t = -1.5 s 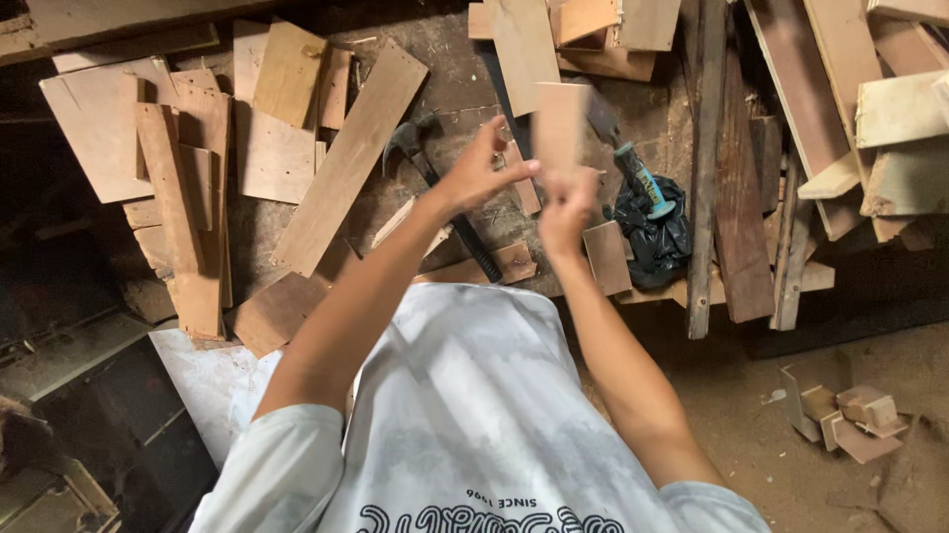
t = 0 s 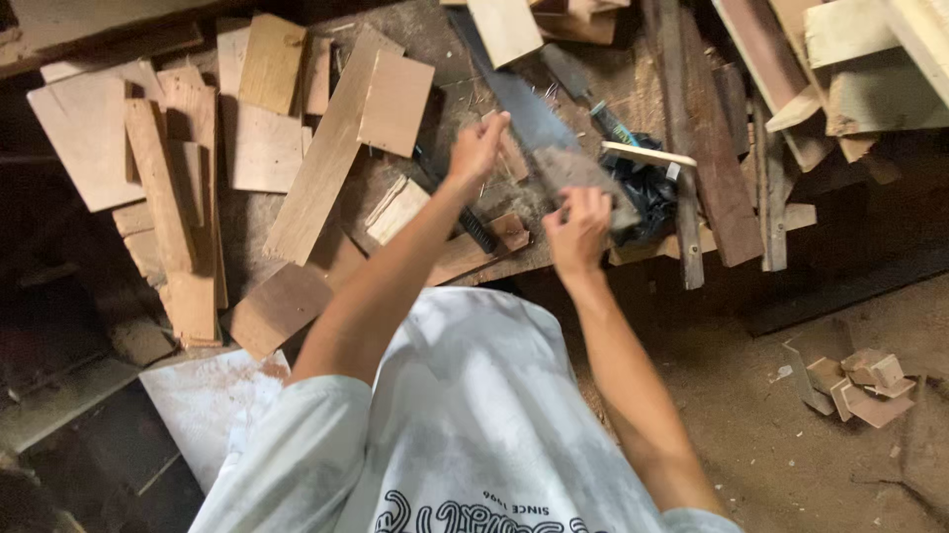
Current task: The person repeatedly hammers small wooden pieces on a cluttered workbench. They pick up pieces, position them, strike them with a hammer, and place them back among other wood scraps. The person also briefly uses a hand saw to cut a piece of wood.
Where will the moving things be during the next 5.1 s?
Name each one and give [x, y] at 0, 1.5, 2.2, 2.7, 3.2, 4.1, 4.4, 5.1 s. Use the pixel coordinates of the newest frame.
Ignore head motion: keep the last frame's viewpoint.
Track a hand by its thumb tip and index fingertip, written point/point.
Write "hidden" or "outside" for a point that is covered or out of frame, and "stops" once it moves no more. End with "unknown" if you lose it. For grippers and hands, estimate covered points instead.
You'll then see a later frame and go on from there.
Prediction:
hand saw: [537, 126] [263, 20] outside [328, 6] stops
chisel with teal and black handle: [596, 110] [596, 110] [596, 110] [596, 110] [596, 110] [594, 117] [595, 121] outside
small brown plywood piece with nails: [648, 154] [648, 154] [648, 154] [648, 154] [648, 154] [586, 74] [533, 38] outside
left hand: [504, 118]/[498, 137] [340, 11]/outside [388, 22]/outside [441, 88]/[434, 65] [475, 124]/[469, 105] [550, 125]/[542, 122] [510, 107]/[506, 109] [453, 86]/[450, 87]
right hand: [559, 215]/[565, 195] outside [564, 2]/outside [583, 37]/outside [496, 139]/[514, 125] [606, 114]/[605, 112] [599, 153]/[611, 132] outside

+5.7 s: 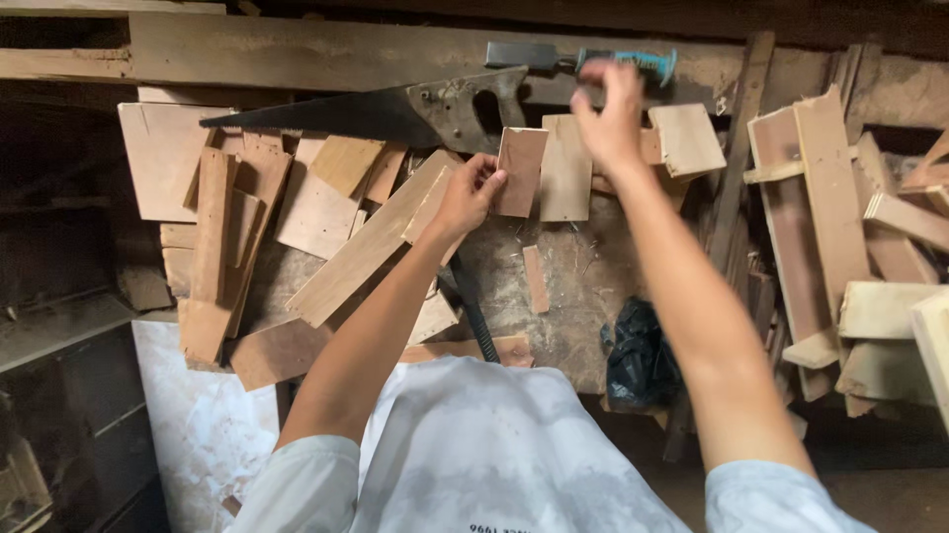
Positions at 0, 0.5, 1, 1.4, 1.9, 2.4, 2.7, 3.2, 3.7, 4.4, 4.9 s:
small brown plywood piece with nails: [519, 172] [492, 220] [484, 250] [469, 255] [472, 254] [481, 245] [482, 239] [461, 217] [452, 218] [480, 225] [482, 238]
short narrow wood strip: [535, 278] [546, 269] [550, 271] [566, 257] [586, 255] [584, 234] [611, 234] [597, 192] [585, 191] [547, 269] [601, 278]
pale rectangular wooden board: [565, 167] [565, 167] [565, 167] [565, 167] [565, 167] [565, 167] [565, 167] [586, 150] [522, 129] stops
left hand: [503, 172]/[501, 170] [472, 195]/[472, 194] [461, 223]/[463, 222] [449, 229]/[451, 227] [453, 228]/[454, 227] [458, 222]/[460, 222] [461, 219]/[462, 220] [444, 205]/[446, 207] [435, 207]/[438, 208] [456, 213]/[455, 215] [457, 214]/[458, 215]
right hand: [580, 98]/[585, 76] [524, 278]/[527, 270] [539, 275]/[551, 263] [552, 262]/[555, 261] [583, 256]/[590, 255] [583, 238]/[588, 234] [605, 226]/[587, 238] [536, 196]/[579, 193] [579, 203]/[573, 207] [547, 282]/[554, 284] [588, 282]/[598, 289]

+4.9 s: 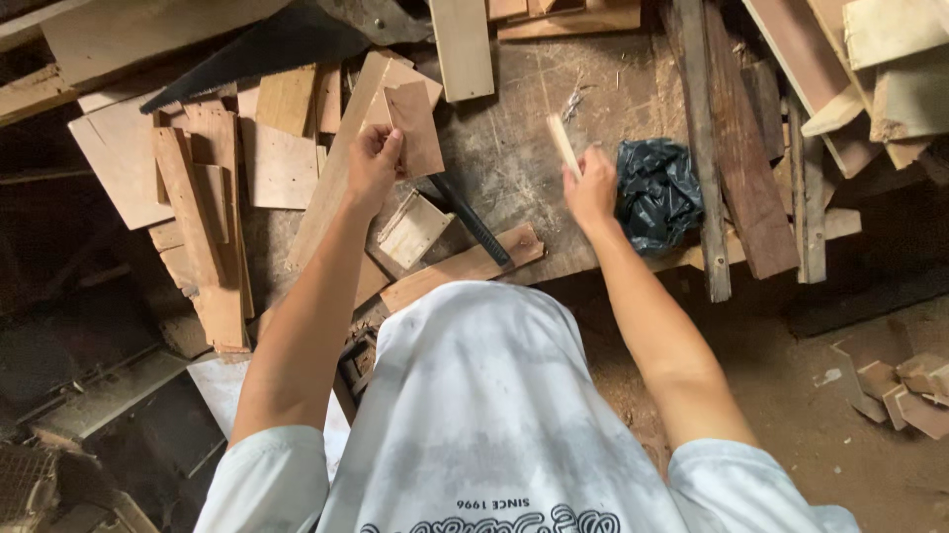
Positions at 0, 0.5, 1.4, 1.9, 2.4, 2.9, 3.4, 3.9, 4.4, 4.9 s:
small brown plywood piece with nails: [414, 129] [413, 130] [390, 123] [385, 123] [410, 149] [431, 193] [415, 211] [415, 206] [406, 201] [324, 246]
short narrow wood strip: [565, 147] [562, 145] [545, 116] [545, 116] [545, 116] [545, 116] [545, 116] [545, 116] [545, 116] hidden
pale rectangular wooden board: [463, 40] [463, 40] [470, 28] [517, 44] [501, 60] [501, 60] [501, 60] [501, 60] [501, 60] hidden
black claw hammer: [463, 210] [463, 210] [463, 210] [463, 210] [463, 210] [463, 210] [463, 210] [468, 199] [419, 250] [201, 367]
left hand: [396, 130]/[399, 134] [398, 131]/[400, 134] [376, 132]/[381, 135] [368, 129]/[374, 132] [391, 149]/[399, 150] [386, 198]/[386, 202] [445, 229]/[431, 213] [454, 222]/[432, 207] [456, 217]/[426, 204] [445, 218]/[412, 202]
right hand: [561, 167]/[574, 170] [566, 164]/[577, 161] [450, 87]/[486, 45] [545, 71]/[527, 67] [463, 132]/[464, 113] [457, 195]/[463, 188] [486, 181]/[485, 182] [477, 200]/[474, 191] [438, 232]/[442, 243] [270, 264]/[280, 271]

